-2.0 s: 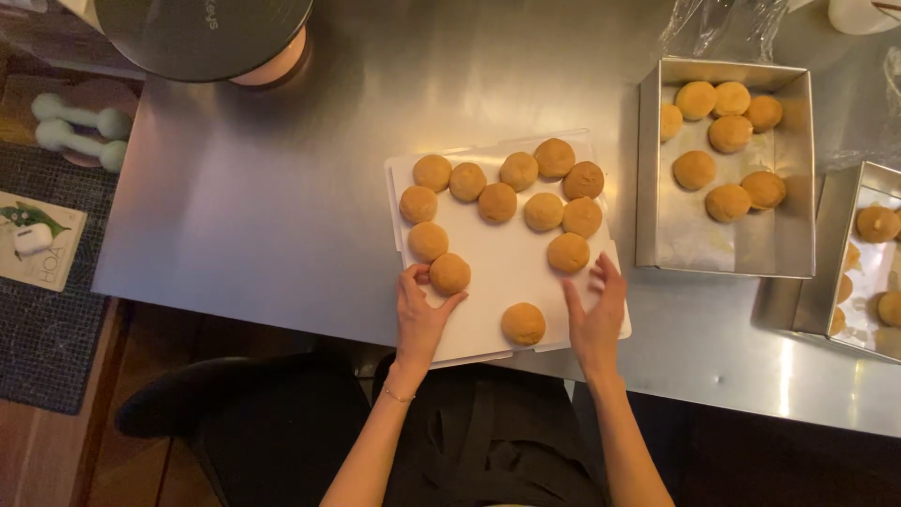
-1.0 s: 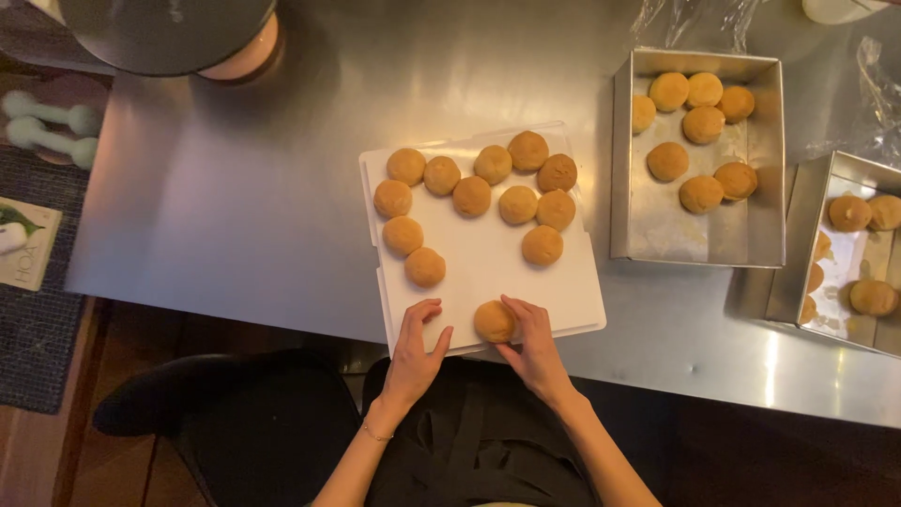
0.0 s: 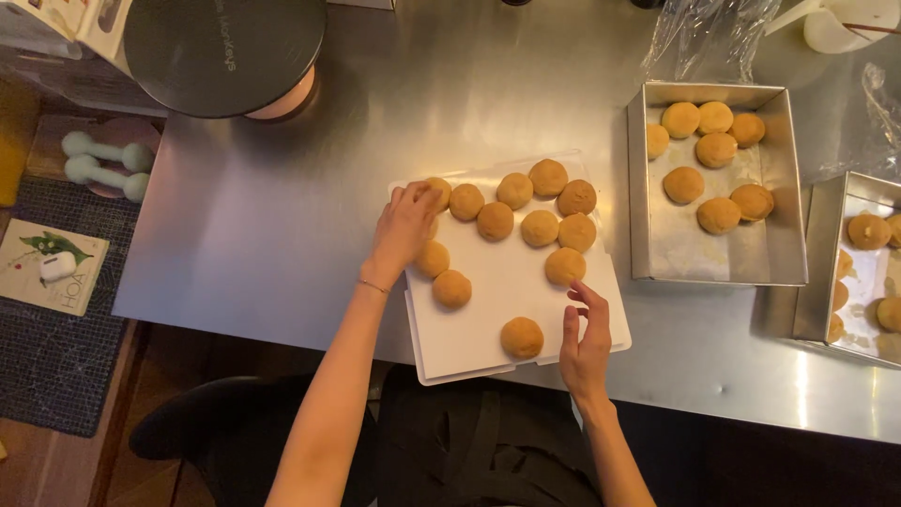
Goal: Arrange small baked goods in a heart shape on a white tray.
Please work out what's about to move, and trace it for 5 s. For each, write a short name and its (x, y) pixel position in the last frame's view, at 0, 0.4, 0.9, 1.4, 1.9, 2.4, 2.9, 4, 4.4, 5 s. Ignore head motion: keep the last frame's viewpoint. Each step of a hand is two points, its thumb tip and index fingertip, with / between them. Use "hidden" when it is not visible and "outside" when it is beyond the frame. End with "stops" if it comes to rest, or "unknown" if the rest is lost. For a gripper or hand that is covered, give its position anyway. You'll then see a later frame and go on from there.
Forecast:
round golden bun: (434, 259) (441, 259) (451, 259) (456, 260) (441, 260) stops
left hand: (433, 214)/(438, 191) (470, 277)/(459, 239) (478, 287)/(466, 250) (474, 282)/(449, 242) (494, 296)/(469, 256) (497, 240)/(492, 220) (438, 223)/(437, 196) (412, 228)/(394, 210) (449, 227)/(419, 206) (442, 225)/(418, 195)
right hand: (572, 307)/(578, 282) (607, 315)/(613, 292) (695, 338)/(696, 312) (666, 363)/(659, 341) (598, 329)/(591, 316) (561, 332)/(562, 314) (599, 341)/(598, 326) (475, 288)/(485, 259) (455, 213)/(432, 170) (452, 209)/(436, 168)

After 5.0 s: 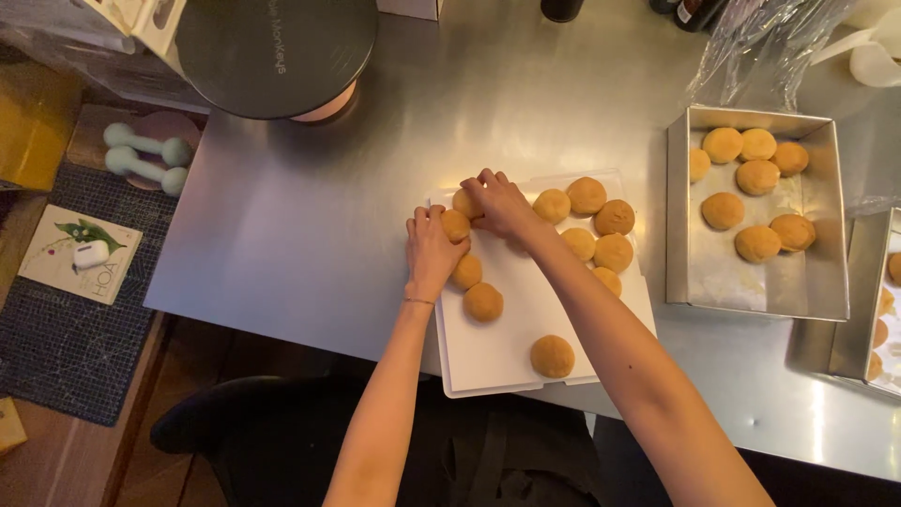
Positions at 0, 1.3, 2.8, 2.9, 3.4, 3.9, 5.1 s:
round golden bun: (467, 270) (559, 264) (468, 192) (466, 194) (466, 195) stops
round golden bun: (467, 203) (467, 187) (454, 254) stops
left hand: (466, 241)/(445, 210) (483, 183)/(450, 177) (468, 276)/(437, 243) (467, 277)/(436, 239) (453, 239)/(427, 215) (431, 239)/(418, 223) (453, 275)/(434, 253)
right hand: (476, 225)/(464, 184) (540, 279)/(571, 248) (476, 209)/(468, 173) (474, 213)/(464, 178) (476, 216)/(466, 179) (488, 214)/(482, 173) (473, 311)/(493, 261)

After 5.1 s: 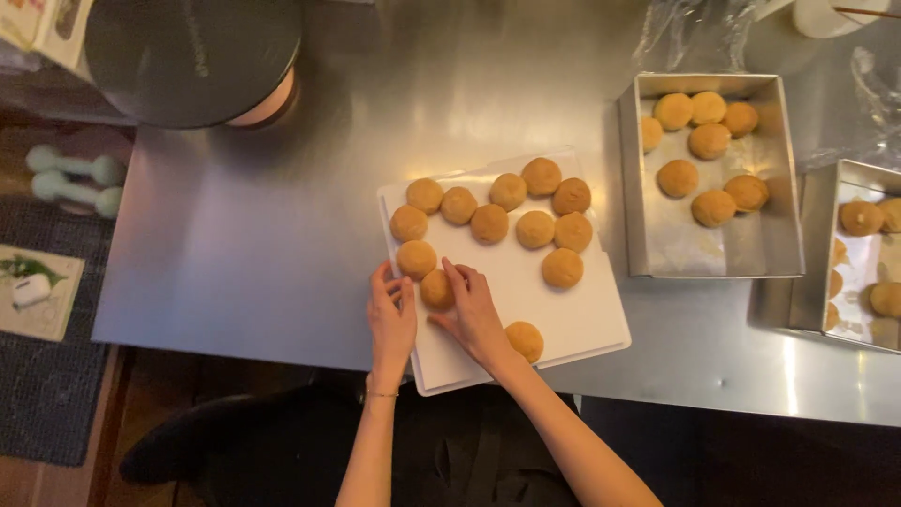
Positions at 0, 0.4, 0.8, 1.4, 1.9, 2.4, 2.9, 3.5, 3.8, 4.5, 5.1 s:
left hand: (411, 279)/(389, 259) (530, 196)/(512, 171) (524, 204)/(507, 177) (560, 187)/(583, 163) (567, 210)/(571, 173) (564, 203)/(570, 161) (581, 243)/(570, 206) (582, 227)/(563, 195) (485, 275)/(480, 265) (445, 322)/(409, 299) (457, 311)/(419, 290)
right hand: (438, 313)/(450, 260) (544, 200)/(550, 149) (539, 188)/(525, 157) (600, 199)/(602, 187) (601, 187)/(597, 171) (610, 202)/(617, 184) (600, 246)/(596, 236) (601, 246)/(606, 232) (546, 287)/(593, 246) (558, 277)/(603, 236) (549, 316)/(579, 285)

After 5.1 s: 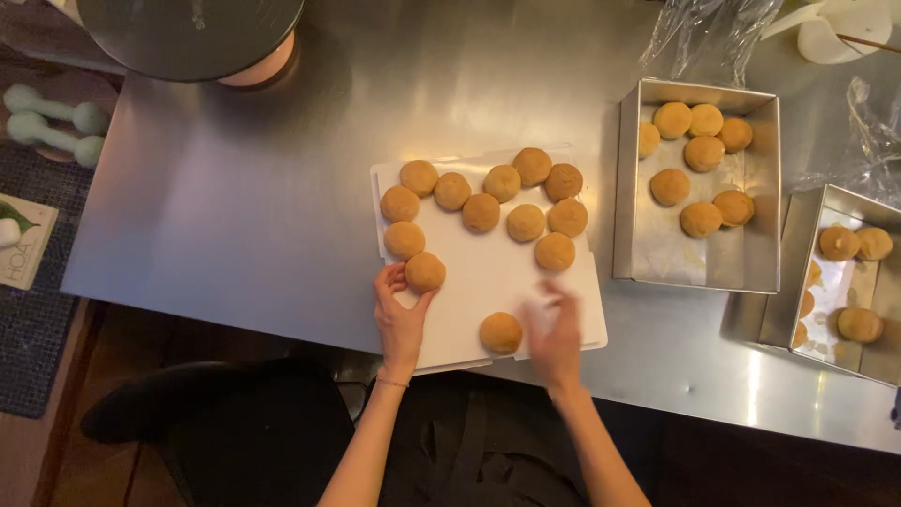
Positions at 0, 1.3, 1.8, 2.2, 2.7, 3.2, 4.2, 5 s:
round golden bun: (672, 120) (672, 120) (672, 120) (661, 106) (685, 103) (511, 293) (457, 291) (454, 294)
left hand: (436, 289)/(399, 264) (470, 296)/(443, 280) (700, 132)/(698, 91) (657, 129)/(658, 89) (691, 125)/(692, 87) (541, 285)/(507, 275) (424, 312)/(417, 295) (455, 335)/(473, 309)
right hand: (527, 301)/(560, 272) (620, 353)/(626, 314) unknown

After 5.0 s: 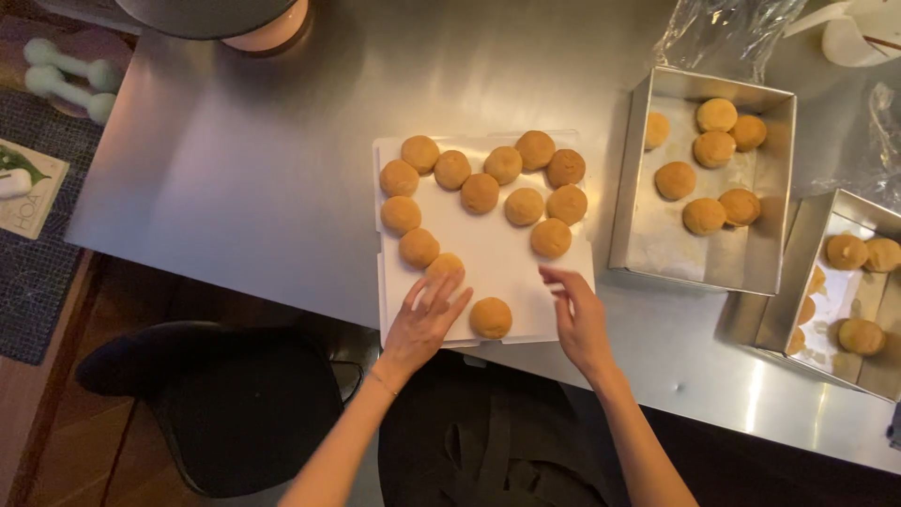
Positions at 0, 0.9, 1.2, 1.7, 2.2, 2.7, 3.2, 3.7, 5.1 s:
round golden bun: (490, 318) (492, 314) (498, 316) (518, 310) stops
round golden bun: (674, 180) (674, 180) (674, 180) (674, 180) (672, 166) (711, 147) (772, 201) (492, 312) (487, 288)
left hand: (441, 309)/(461, 284) (467, 327)/(458, 307) (476, 328)/(466, 304) (671, 256)/(663, 242) (661, 193)/(684, 142) (720, 163)/(707, 129) (780, 219)/(756, 194) (513, 315)/(477, 308) (488, 311)/(464, 287)
right hand: (558, 297)/(542, 266) (497, 339)/(498, 284) (501, 349)/(511, 288) (874, 354)/(870, 335) outside outside outside (612, 295)/(596, 283) (518, 339)/(520, 279)

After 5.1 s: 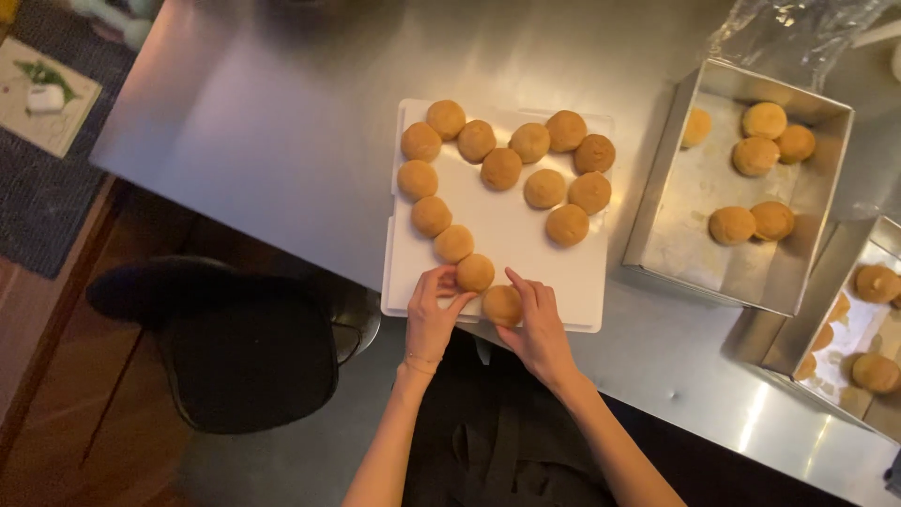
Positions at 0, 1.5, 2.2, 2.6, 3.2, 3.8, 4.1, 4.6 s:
round golden bun: (503, 304) hidden (478, 300) (478, 300) (481, 303) (484, 305) (490, 305) (494, 310)
left hand: (473, 295)/(453, 268) (425, 189)/(391, 172) (407, 176)/(387, 173) (422, 220)/(413, 184) (436, 263)/(462, 244) (434, 289)/(432, 275) (446, 323)/(442, 315) (458, 332)/(455, 317)
right hand: (500, 327)/(509, 267) (440, 226)/(442, 194) (409, 238)/(430, 184) (467, 253)/(499, 217) (453, 291)/(473, 252) (479, 333)/(501, 288) (493, 334)/(518, 299) (520, 339)/(522, 306)

